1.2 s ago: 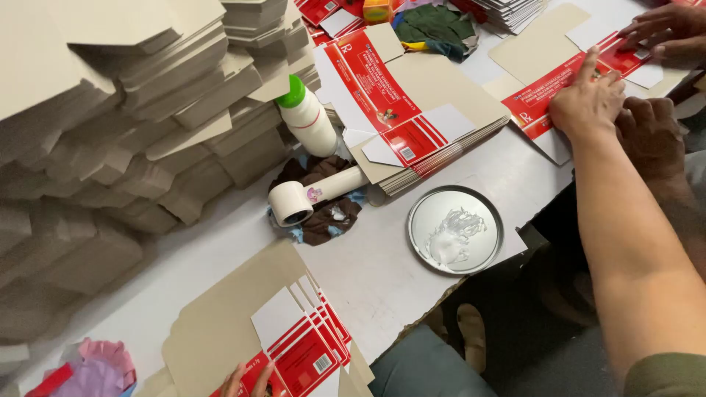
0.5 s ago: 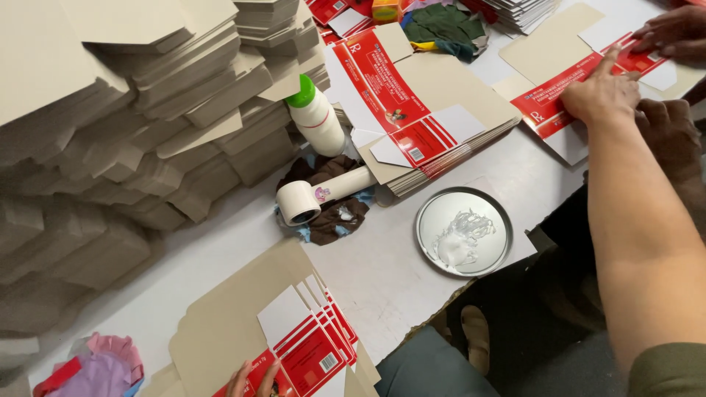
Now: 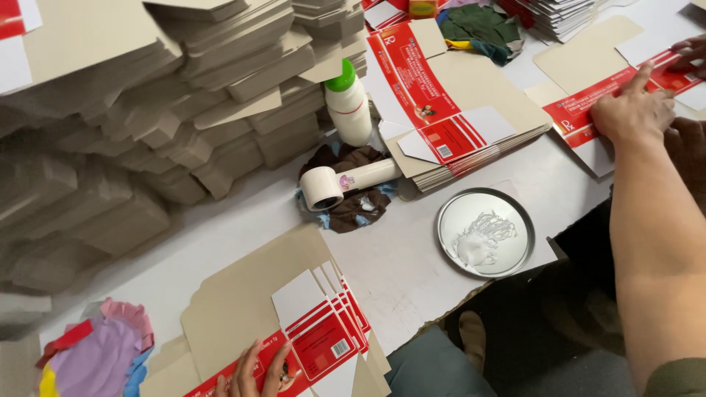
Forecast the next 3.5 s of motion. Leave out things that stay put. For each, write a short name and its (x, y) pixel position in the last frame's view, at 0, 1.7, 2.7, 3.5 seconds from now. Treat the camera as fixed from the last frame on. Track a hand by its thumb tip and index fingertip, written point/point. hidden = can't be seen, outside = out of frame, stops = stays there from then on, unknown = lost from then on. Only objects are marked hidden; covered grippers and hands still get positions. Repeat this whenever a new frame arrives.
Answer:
multicolored round cloth rag: (99, 355) (99, 355) (267, 377) (154, 375)
left hand: (294, 375)/(286, 347) outside/(271, 339) (287, 361)/(273, 319) outside/(138, 356)
right hand: (608, 98)/(659, 63) (142, 210)/(87, 171) (310, 337)/(289, 294) (304, 326)/(288, 286)

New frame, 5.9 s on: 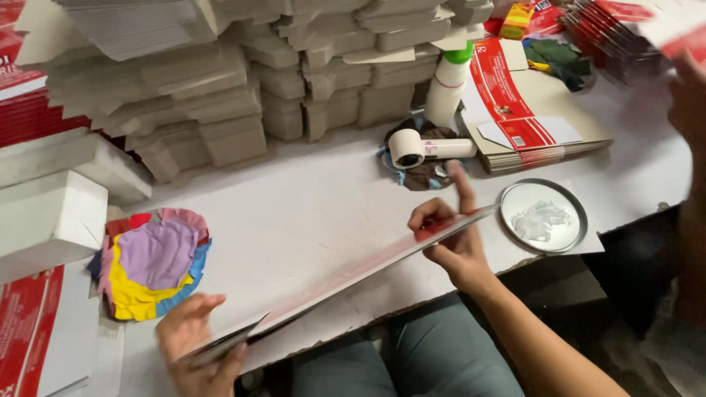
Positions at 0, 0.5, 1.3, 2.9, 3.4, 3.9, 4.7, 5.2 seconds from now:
stack of folded red, white and beige cartons: (342, 285) (341, 268) (334, 272) (314, 277) (339, 243) (293, 238) (332, 260) (334, 257)
left hand: (237, 343)/(199, 313) (266, 320)/(250, 307) (301, 295)/(284, 267) (229, 340)/(187, 315) unknown
right hand: (428, 242)/(465, 163) (420, 256)/(437, 192) (401, 262)/(388, 222) (394, 266)/(403, 199) (423, 233)/(452, 161) (392, 225)/(441, 160) (394, 242)/(407, 190) (383, 289)/(400, 196)

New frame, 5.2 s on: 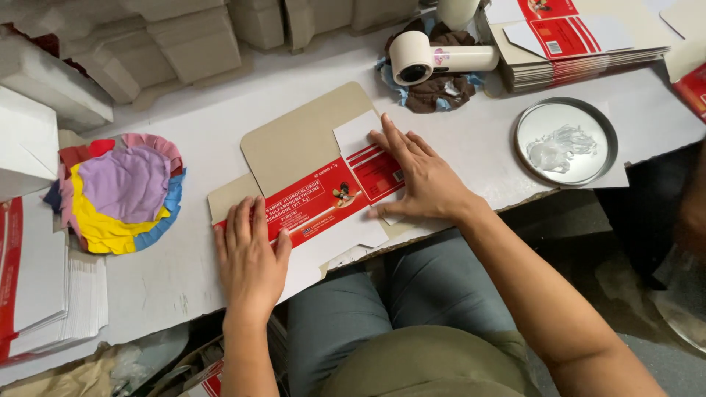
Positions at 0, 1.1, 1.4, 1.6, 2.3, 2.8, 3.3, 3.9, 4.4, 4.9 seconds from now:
left hand: (284, 229)/(257, 199) (333, 233)/(290, 185) (335, 235)/(292, 184) (335, 235)/(292, 184) (337, 238)/(292, 186) (337, 240)/(292, 185) (337, 238)/(292, 184) (279, 216)/(273, 194) (284, 215)/(265, 180) (282, 215)/(261, 184)
right hand: (368, 220)/(387, 114) (364, 218)/(390, 112) (365, 217)/(389, 111) (364, 216)/(389, 111) (364, 217)/(387, 110) (364, 218)/(386, 112) (356, 179)/(352, 120) (356, 180)/(354, 119) (352, 157)/(323, 109) unknown

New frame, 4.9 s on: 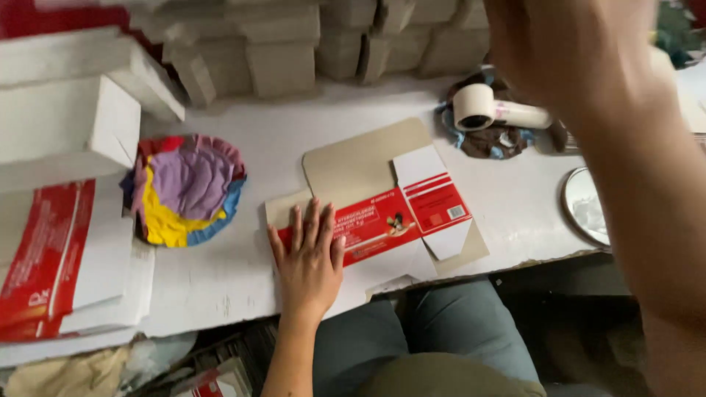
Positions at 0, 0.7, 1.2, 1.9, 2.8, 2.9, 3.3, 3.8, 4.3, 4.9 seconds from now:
single red, white and beige carton blank: hidden (378, 224) (390, 226) (391, 222) (384, 213) (387, 213) stops
left hand: (342, 239)/(328, 206) (241, 234)/(227, 208) (349, 260)/(311, 219) (355, 257)/(321, 212) (392, 217)/(376, 207) (393, 218)/(377, 208) (395, 215)/(381, 206) stops

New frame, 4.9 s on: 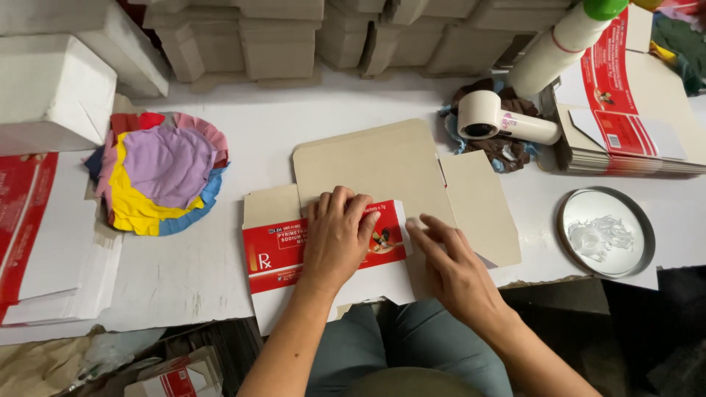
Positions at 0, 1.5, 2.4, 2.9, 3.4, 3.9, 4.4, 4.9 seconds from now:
right hand: (433, 262)/(411, 225) (514, 263)/(528, 234) (539, 256)/(551, 242) (425, 231)/(403, 204) (440, 278)/(414, 249) (447, 282)/(419, 248) (491, 238)/(504, 197) (494, 240)/(519, 202)

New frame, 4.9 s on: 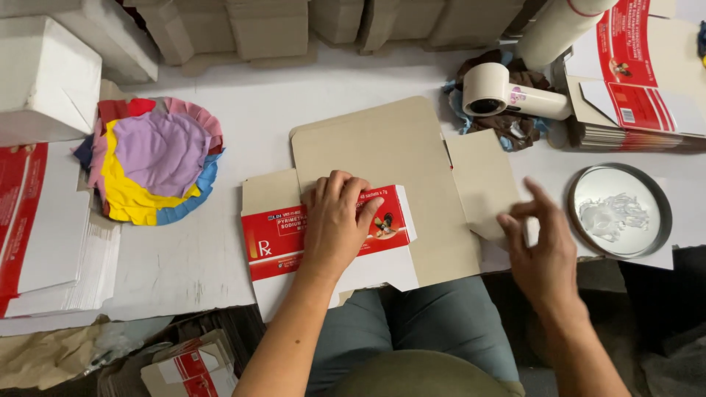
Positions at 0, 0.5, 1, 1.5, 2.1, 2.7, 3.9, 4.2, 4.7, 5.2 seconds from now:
single red, white and beige carton blank: (373, 193) (367, 193) (368, 193) (367, 193) (366, 192) (365, 192) (364, 193) (365, 195) (357, 201) (357, 201)
left hand: (381, 199)/(366, 190) (382, 202)/(368, 190) (384, 203)/(369, 188) (393, 213)/(371, 190) (396, 216)/(370, 189) (396, 216)/(370, 191) (395, 217)/(371, 190) (394, 220)/(370, 192) (402, 230)/(393, 185) (409, 251)/(395, 208)
right hand: (497, 224)/(524, 183) (430, 213)/(433, 167) (415, 215)/(416, 173) (395, 249)/(424, 168) (390, 263)/(426, 166) (391, 262)/(425, 166) (391, 266)/(426, 167) (391, 269)/(425, 170) (421, 216)/(419, 171) (415, 222)/(418, 170)

